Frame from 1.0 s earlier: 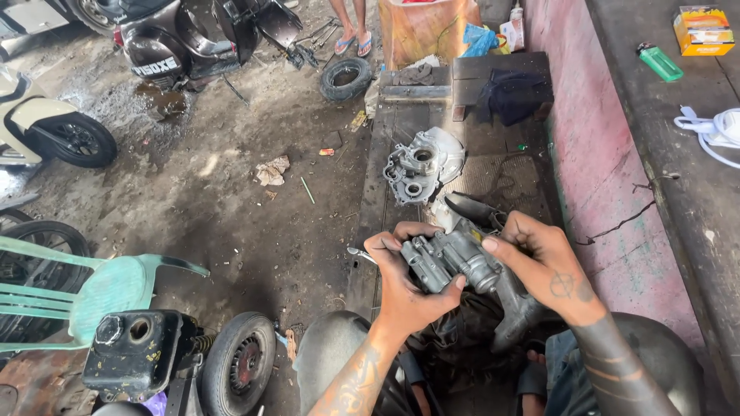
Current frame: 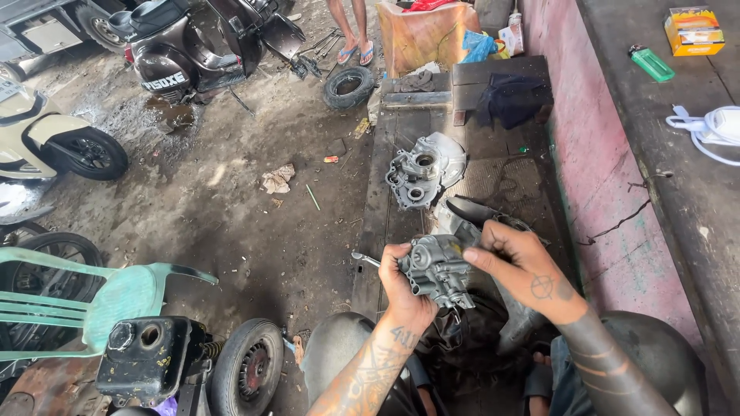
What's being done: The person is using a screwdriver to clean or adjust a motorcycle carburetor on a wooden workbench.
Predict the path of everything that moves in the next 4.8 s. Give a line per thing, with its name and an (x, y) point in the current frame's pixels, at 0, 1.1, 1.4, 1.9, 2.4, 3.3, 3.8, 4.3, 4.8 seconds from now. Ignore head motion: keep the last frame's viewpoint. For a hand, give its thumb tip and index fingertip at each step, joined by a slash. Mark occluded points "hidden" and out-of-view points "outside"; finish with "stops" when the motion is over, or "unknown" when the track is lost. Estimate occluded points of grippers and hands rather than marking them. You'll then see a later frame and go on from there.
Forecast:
yellow-handled screwdriver-like tool: (465, 252) (457, 251) (456, 253) (479, 255) (463, 249) (477, 254) (481, 246) (486, 246) (487, 248)
left hand: (411, 240)/(420, 252) (392, 242)/(426, 238) (394, 241)/(429, 233) (405, 244)/(421, 254) (411, 240)/(423, 254) (410, 243)/(425, 256) (413, 240)/(427, 255) (415, 237)/(421, 257) (414, 236)/(420, 256)

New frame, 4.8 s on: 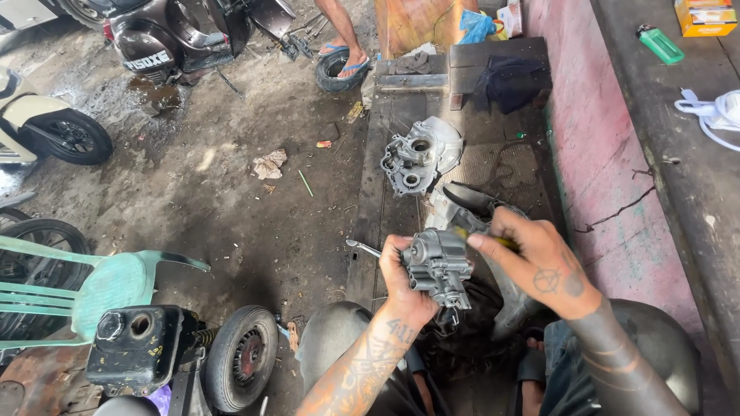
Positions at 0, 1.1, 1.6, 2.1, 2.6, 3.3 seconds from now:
yellow-handled screwdriver-like tool: (490, 239) (485, 257) (491, 246) (494, 241) (494, 247) (488, 240)
left hand: (416, 226)/(422, 248) (414, 231)/(420, 247) (408, 238)/(443, 240) (406, 238)/(435, 243) (409, 239)/(446, 240) (406, 236)/(448, 234)
right hand: (476, 242)/(503, 251) (461, 256)/(493, 267) (473, 251)/(509, 253) (474, 244)/(511, 246) (472, 249)/(509, 257) (476, 242)/(510, 251)

